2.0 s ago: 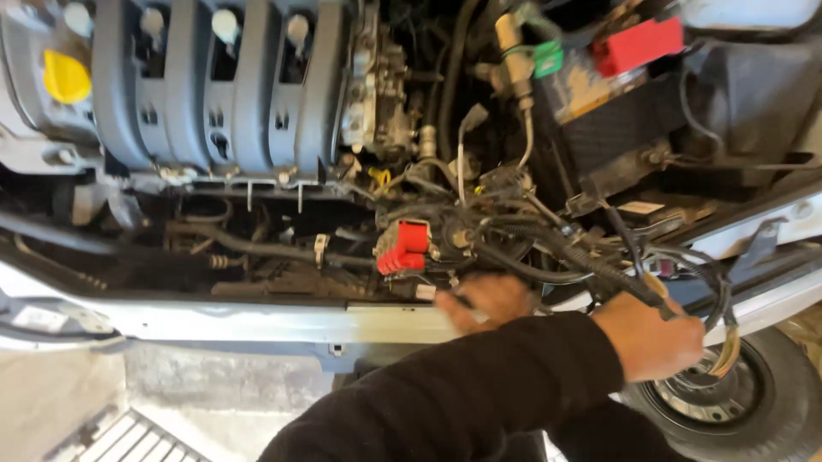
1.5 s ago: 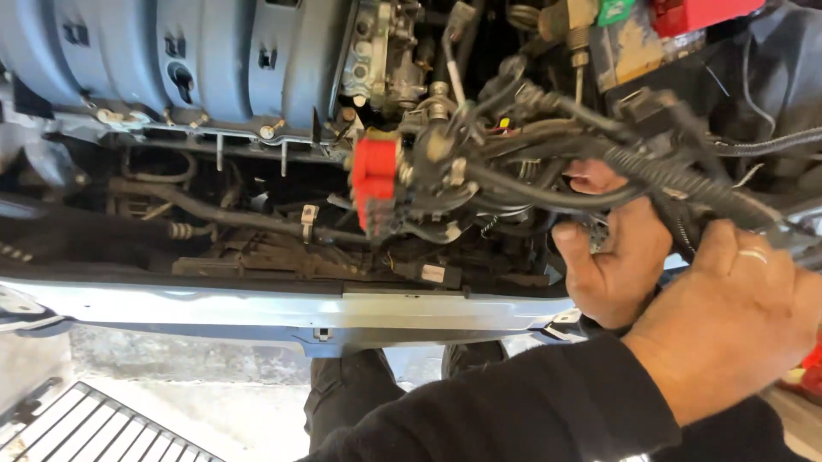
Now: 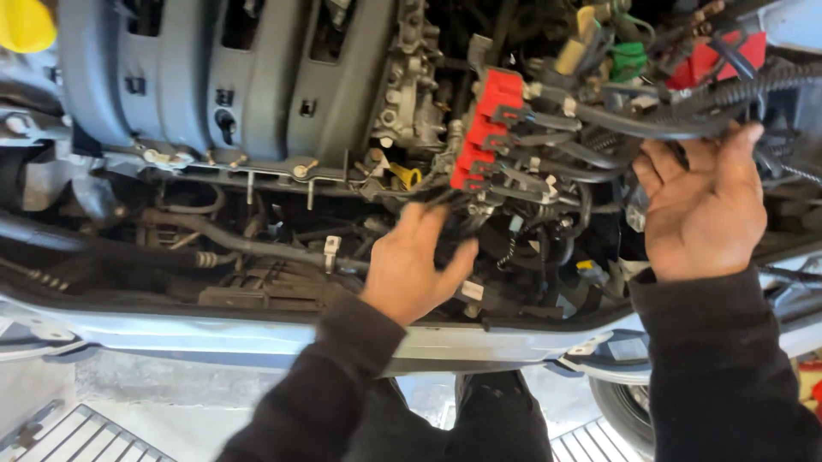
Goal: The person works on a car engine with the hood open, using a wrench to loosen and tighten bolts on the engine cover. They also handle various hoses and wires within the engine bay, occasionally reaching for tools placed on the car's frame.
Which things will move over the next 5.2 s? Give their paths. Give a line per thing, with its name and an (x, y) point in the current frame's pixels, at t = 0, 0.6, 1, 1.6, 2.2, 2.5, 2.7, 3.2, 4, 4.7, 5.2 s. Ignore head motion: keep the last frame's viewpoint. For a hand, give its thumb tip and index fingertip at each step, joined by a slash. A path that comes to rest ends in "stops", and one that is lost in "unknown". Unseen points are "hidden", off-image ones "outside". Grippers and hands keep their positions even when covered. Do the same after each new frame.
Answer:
black wiring harness and hose bundle: (642, 128) (673, 236) (673, 216) (618, 224) (626, 232) (634, 205) (623, 204) (620, 230) (617, 256) (584, 256) (597, 256)
red gas injector rail: (488, 128) (539, 240) (590, 264) (585, 308) (525, 344) (605, 277) (605, 277) (614, 321) (601, 336) hidden hidden
left hand: (472, 250)/(444, 208) (503, 284)/(496, 233) (513, 292)/(506, 242) (426, 221)/(407, 177) (430, 255)/(436, 221) (469, 263)/(465, 214) (478, 259)/(473, 223) (459, 217)/(436, 175) (486, 221)/(468, 184) (493, 253)/(466, 202) (502, 246)/(474, 196)
right hand: (759, 140)/(704, 128) (770, 308)/(742, 261) unknown

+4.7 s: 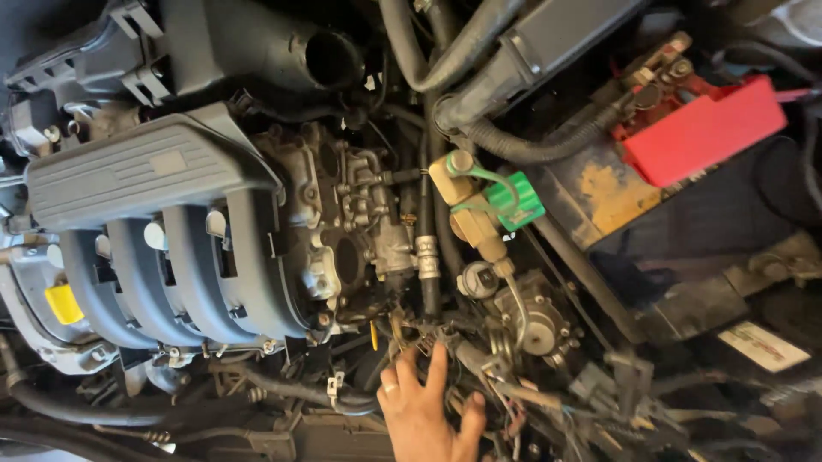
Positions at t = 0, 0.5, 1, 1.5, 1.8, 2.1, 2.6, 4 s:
black wiring harness and hose bundle: (604, 398) (612, 408) (620, 408) (664, 452) (653, 457) (627, 457) (622, 439) (565, 331)
red gas injector rail: hidden hidden hidden outside outside hidden hidden (483, 390)
left hand: (479, 401)/(437, 343) (483, 396)/(444, 335) (475, 417)/(450, 353) (489, 388)/(455, 334) (499, 400)/(462, 346) (511, 421)/(462, 356) (510, 401)/(462, 341) (372, 369)/(356, 349)

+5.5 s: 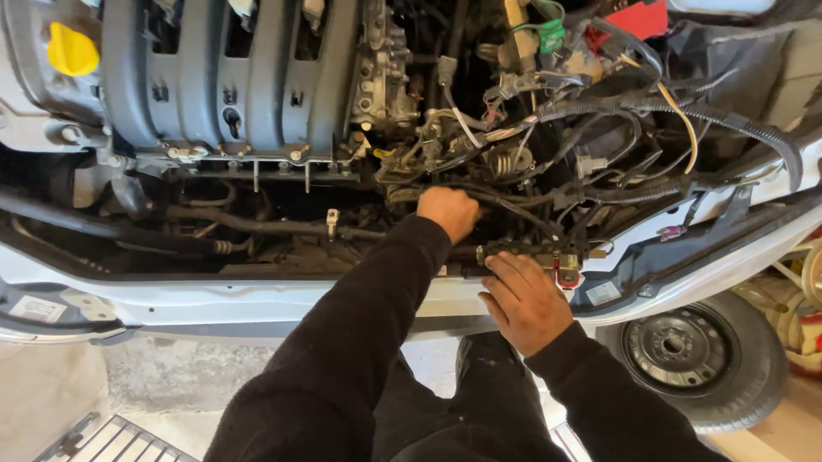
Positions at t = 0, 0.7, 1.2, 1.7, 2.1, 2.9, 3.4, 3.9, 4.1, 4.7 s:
black wiring harness and hose bundle: (565, 148) (573, 140) (597, 147) (589, 160) (580, 163) (590, 198) (581, 172) (573, 164) (560, 167) (569, 180)
red gas injector rail: (565, 268) (561, 256) (570, 277) (570, 270) (510, 246) (526, 270) (509, 263) (491, 256) stops
left hand: (467, 215)/(459, 219) (478, 204)/(453, 212) (483, 153)/(446, 82) (502, 200)/(500, 161) (484, 194)/(474, 174) (501, 223)/(493, 205) (511, 214)/(512, 190) (504, 236)/(506, 206) (384, 233)/(371, 200) (374, 211)/(385, 186)
right hand: (485, 294)/(487, 277) (481, 293)/(484, 273) (510, 303)/(499, 282) (515, 300)/(503, 273) (515, 269)/(529, 225) (516, 294)/(535, 258) (434, 205)/(434, 153) (428, 204)/(420, 176) (431, 210)/(421, 185) (422, 228)/(406, 201)

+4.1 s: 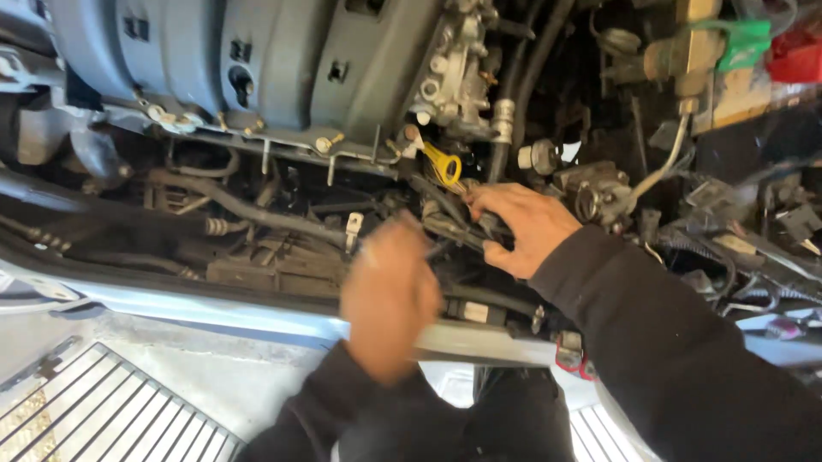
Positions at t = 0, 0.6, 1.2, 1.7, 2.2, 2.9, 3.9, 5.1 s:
black wiring harness and hose bundle: (694, 244) (678, 244) (690, 241) (682, 241) (696, 245) (706, 248) (718, 231) (745, 231)
left hand: (424, 269)/(415, 223) (408, 216)/(427, 187) (419, 217)/(443, 199) (422, 215)/(446, 192) (467, 265)/(451, 205) (472, 231)/(459, 188) (446, 243)/(431, 179) (451, 237)/(442, 200)
right hand: (489, 246)/(482, 212) (470, 263)/(457, 225) (469, 245)/(485, 205) (487, 219)/(497, 191) (497, 215)/(500, 191) (496, 210)/(501, 187) (497, 203)/(504, 149) (490, 204)/(493, 150)

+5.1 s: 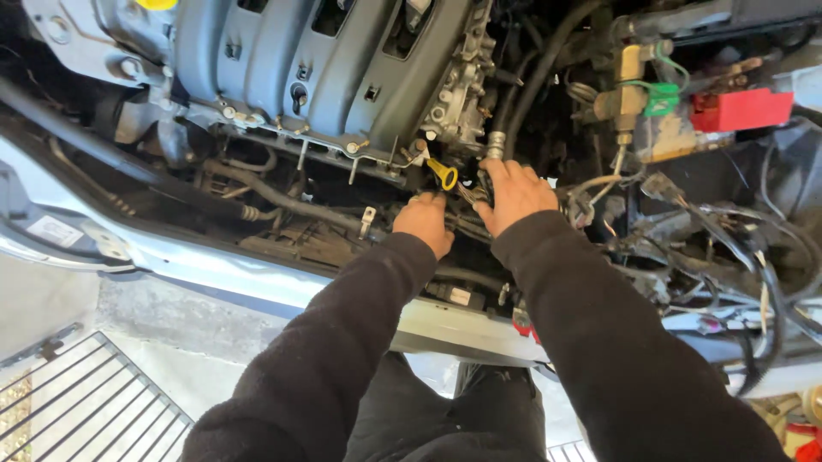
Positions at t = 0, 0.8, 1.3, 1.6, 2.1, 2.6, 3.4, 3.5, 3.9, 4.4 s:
black wiring harness and hose bundle: (674, 237) (689, 246) (694, 243) (678, 255) (661, 221) (602, 206) (651, 218) (661, 216) (660, 211) (681, 206)
chrome ratchet wrench: hidden hidden hidden hidden outside outside outside outside outside (481, 116)
left hand: (448, 238)/(442, 207) (456, 266)/(452, 233) (448, 329)/(449, 292) (364, 361)/(368, 314) (289, 311)/(295, 270) (303, 268)/(304, 210) outside outside outside (480, 108)/(502, 79)
right hand: (480, 207)/(484, 164) (523, 178)/(537, 172) (515, 197)/(530, 189) (499, 178)/(518, 160) (472, 121)/(477, 125) (443, 128)/(447, 130) (474, 150)/(463, 147) (475, 149)/(461, 149) (487, 154)/(483, 145) (473, 165)/(470, 156)

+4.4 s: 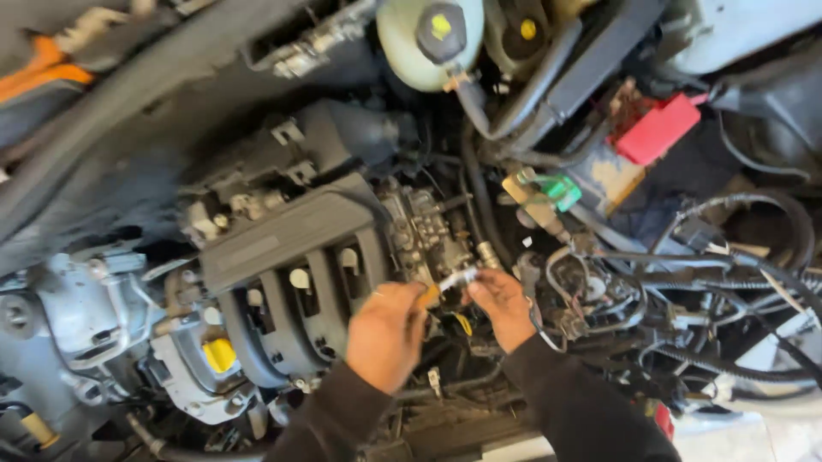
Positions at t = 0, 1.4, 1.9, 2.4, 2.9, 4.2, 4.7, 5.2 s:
chrome ratchet wrench: (439, 289) outside outside outside outside outside hidden hidden
small metal socket tool: hidden hidden hidden hidden (15, 227) (464, 279) (477, 263) (474, 268)
left hand: (424, 314)/(422, 288) outside (4, 181)/outside outside (52, 228)/(32, 227) (463, 302)/(466, 257) (472, 280)/(478, 242) (470, 287)/(497, 233)

